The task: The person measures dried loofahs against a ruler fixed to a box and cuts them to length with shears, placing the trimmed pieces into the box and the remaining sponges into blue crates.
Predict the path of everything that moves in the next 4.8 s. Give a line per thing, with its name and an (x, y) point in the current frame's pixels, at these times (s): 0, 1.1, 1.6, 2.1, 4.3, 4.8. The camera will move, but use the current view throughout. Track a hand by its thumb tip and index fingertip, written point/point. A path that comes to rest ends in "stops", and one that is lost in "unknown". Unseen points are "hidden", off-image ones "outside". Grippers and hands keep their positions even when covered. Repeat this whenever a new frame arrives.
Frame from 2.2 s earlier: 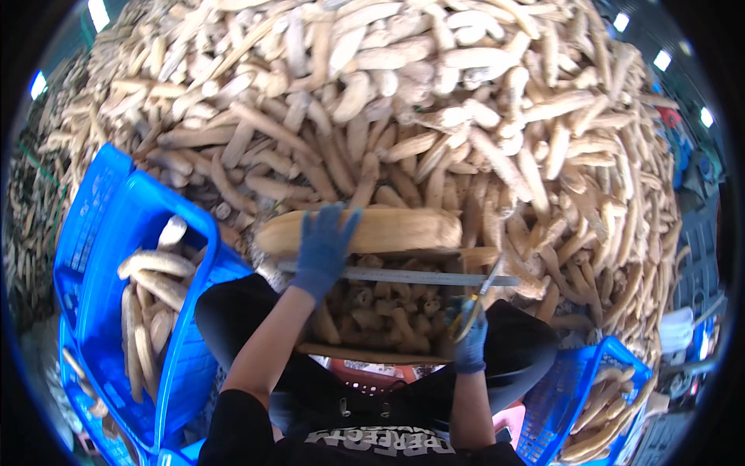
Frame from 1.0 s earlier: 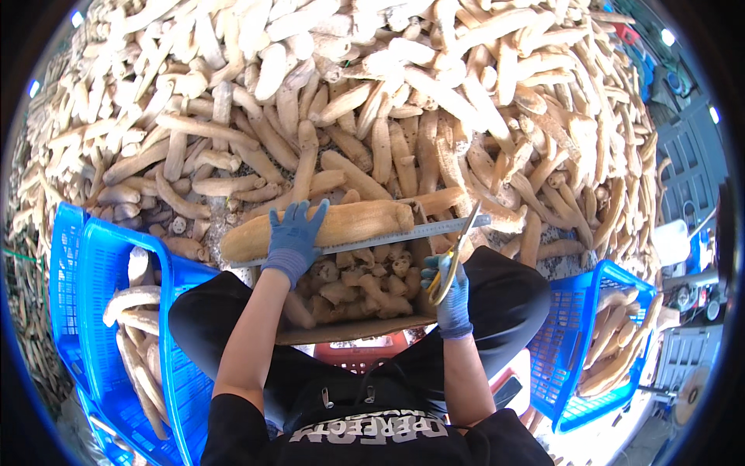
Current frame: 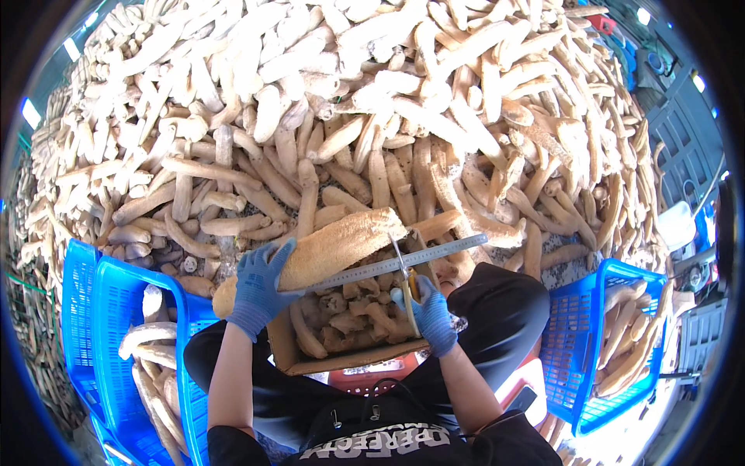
yellow-handled shears: (407, 280) (398, 312) (396, 312) (392, 310) (398, 252) (375, 173)
large thick dried loofah: (314, 255) (303, 281) (300, 278) (298, 293) (79, 313) hidden
left hand: (297, 292)/(291, 241) (286, 313)/(289, 262) (279, 314)/(279, 262) (287, 323)/(292, 275) (95, 363)/(98, 348) (222, 233)/(238, 227)
right hand: (391, 296)/(408, 282) (383, 327)/(404, 317) (379, 338)/(408, 307) (375, 327)/(400, 309) (383, 253)/(371, 256) (373, 190)/(388, 166)

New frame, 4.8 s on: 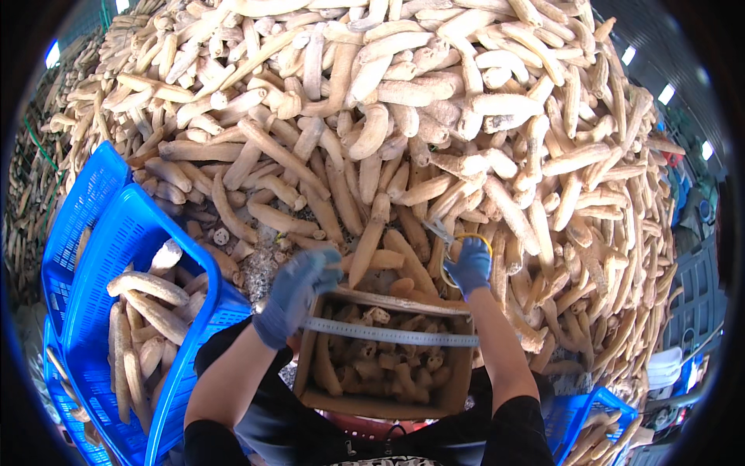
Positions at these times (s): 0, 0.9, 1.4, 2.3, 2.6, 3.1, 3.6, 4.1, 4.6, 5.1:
yellow-handled shears: (454, 245) (514, 297) (455, 368) (470, 366) (470, 365) (507, 339) (484, 343) (479, 339) (471, 308) (396, 251)
flat tapered dried loofah: hidden (452, 202) (374, 286) (364, 311) (363, 311) (411, 333) (385, 261) (128, 276) hidden hidden
left hand: (311, 255)/(326, 253) (356, 276)/(345, 240) (356, 287)/(377, 263) (348, 312)/(364, 285) (345, 316)/(361, 285) (366, 342)/(386, 298) (274, 280)/(291, 272) (139, 320)/(150, 303) (163, 286)/(178, 271) (270, 233)/(284, 229)
right hand: (445, 260)/(468, 243) (521, 302)/(500, 299) (471, 373)/(445, 377) (483, 372)/(455, 372) (477, 373)/(453, 371) (485, 347)/(494, 332) (496, 336)/(478, 332) (475, 345)/(478, 322) (467, 303)/(466, 303) (401, 257)/(399, 248)

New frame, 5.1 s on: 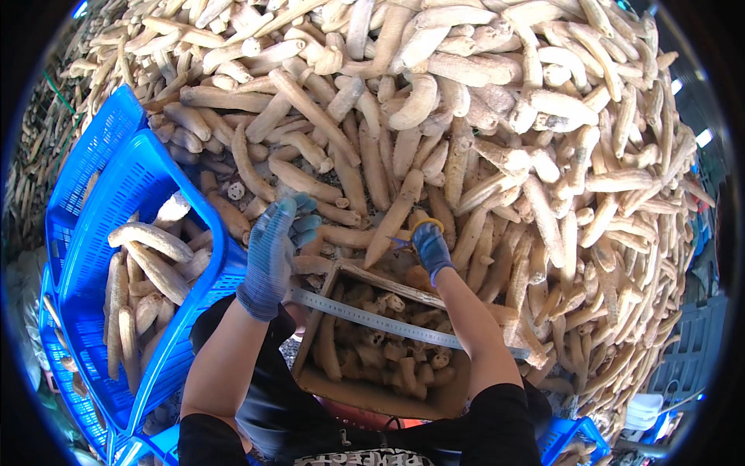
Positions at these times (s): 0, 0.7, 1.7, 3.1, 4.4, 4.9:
yellow-handled shears: (419, 233) (487, 315) outside (492, 273) (431, 346) (409, 327)
slender tan dried loofah: (395, 218) (432, 240) (584, 459) hidden hidden hidden
dried loofah with bent neck: hidden hidden hidden (475, 207) (391, 276) (341, 255)
left hand: (289, 203)/(306, 198) (370, 291)/(371, 233) (397, 305)/(407, 306) (393, 274)/(391, 263) (370, 282)/(403, 277) (344, 308)/(331, 260)
right hand: (424, 239)/(423, 230) (494, 333)/(472, 326) (562, 455)/(562, 457) (486, 287)/(490, 283) (413, 368)/(419, 350) (385, 340)/(401, 320)

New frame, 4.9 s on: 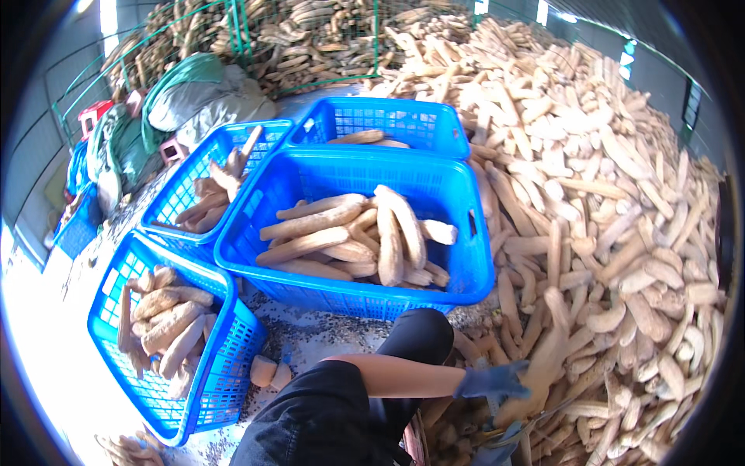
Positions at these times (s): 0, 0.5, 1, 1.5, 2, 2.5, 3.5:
yellow-handled shears: (512, 431) (512, 460) (556, 448) (538, 433) outside (492, 453) (496, 459)
dried loofah with bent neck: (544, 359) (229, 161) hidden hidden hidden hidden hidden
rough brown-speckled dried loofah: hidden hidden hidden hidden (566, 424) (577, 367) (564, 244)
left hand: (526, 383)/(526, 359) (259, 161)/(274, 163) (552, 343)/(554, 349) (548, 362)/(541, 368) (540, 386)/(535, 390) (530, 410)/(532, 399) (511, 276)/(508, 239)
right hand: (493, 427)/(510, 425) (514, 442)/(510, 438) (546, 451)/(560, 456) (533, 432)/(540, 439) outside outside/(476, 458) (495, 465)/(480, 461)

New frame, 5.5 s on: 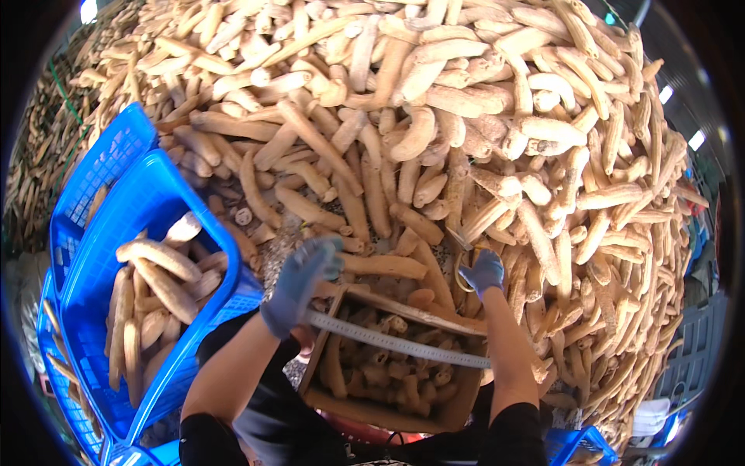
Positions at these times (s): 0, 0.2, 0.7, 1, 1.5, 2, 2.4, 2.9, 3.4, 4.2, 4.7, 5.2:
yellow-handled shears: (468, 259) (461, 257) (492, 255) (505, 255) (489, 196) (491, 225) (453, 254) (504, 248) (404, 372) (419, 369) (428, 367) (402, 251)
long stained dried loofah: (458, 189) (458, 189) (458, 189) (458, 189) (458, 189) (458, 189) (458, 189) (463, 210) (393, 226) (74, 306) hidden hidden
left hand: (317, 248)/(329, 243) (339, 263)/(345, 261) (360, 272)/(364, 270) (385, 287)/(391, 287) (365, 288)/(374, 288) (374, 296)/(382, 294) (375, 298)/(382, 296) (371, 294)/(377, 293) (390, 317)/(370, 282) (95, 368)/(87, 356) (58, 343)/(53, 342) (290, 236)/(291, 220)
right hand: (461, 268)/(483, 255) (457, 256)/(476, 248) (491, 262)/(500, 262) (494, 265)/(512, 261) (465, 200)/(478, 195) (484, 228)/(501, 224) (453, 255)/(466, 249) (497, 256)/(511, 260) (396, 395)/(418, 376) (357, 374)/(373, 350) (415, 382)/(433, 369) (402, 265)/(408, 251)

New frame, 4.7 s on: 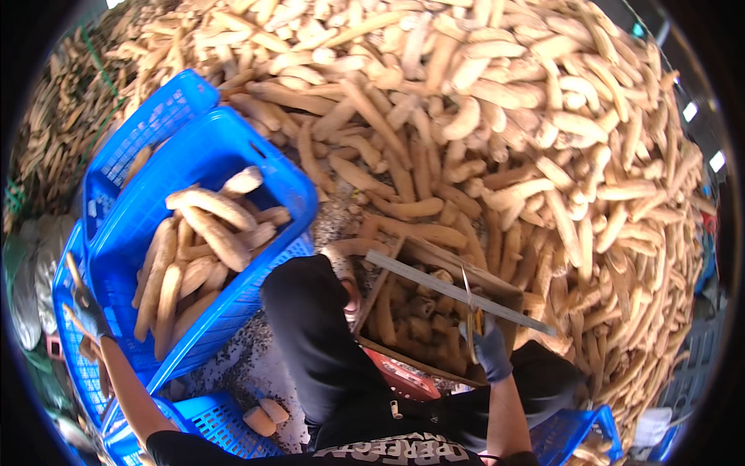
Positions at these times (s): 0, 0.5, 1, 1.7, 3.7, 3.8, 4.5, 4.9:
yellow-handled shears: (473, 315) (447, 218) (467, 228) (498, 321) outside outside (556, 301) (560, 288)
short pale dried loofah: (412, 209) (412, 209) (440, 181) (482, 283) (628, 461) (628, 461) hidden hidden
left hand: (79, 286)/(73, 285) (377, 174)/(375, 163) (403, 193)/(393, 168) (465, 293)/(466, 278) (463, 255)/(467, 246) (454, 252)/(457, 243) (447, 264)/(451, 246) (459, 268)/(462, 253)
right hand: (462, 327)/(476, 318) (446, 230)/(452, 218) (463, 231)/(458, 238) (471, 340)/(499, 322) outside outside (552, 306)/(557, 305) (555, 297)/(570, 292)

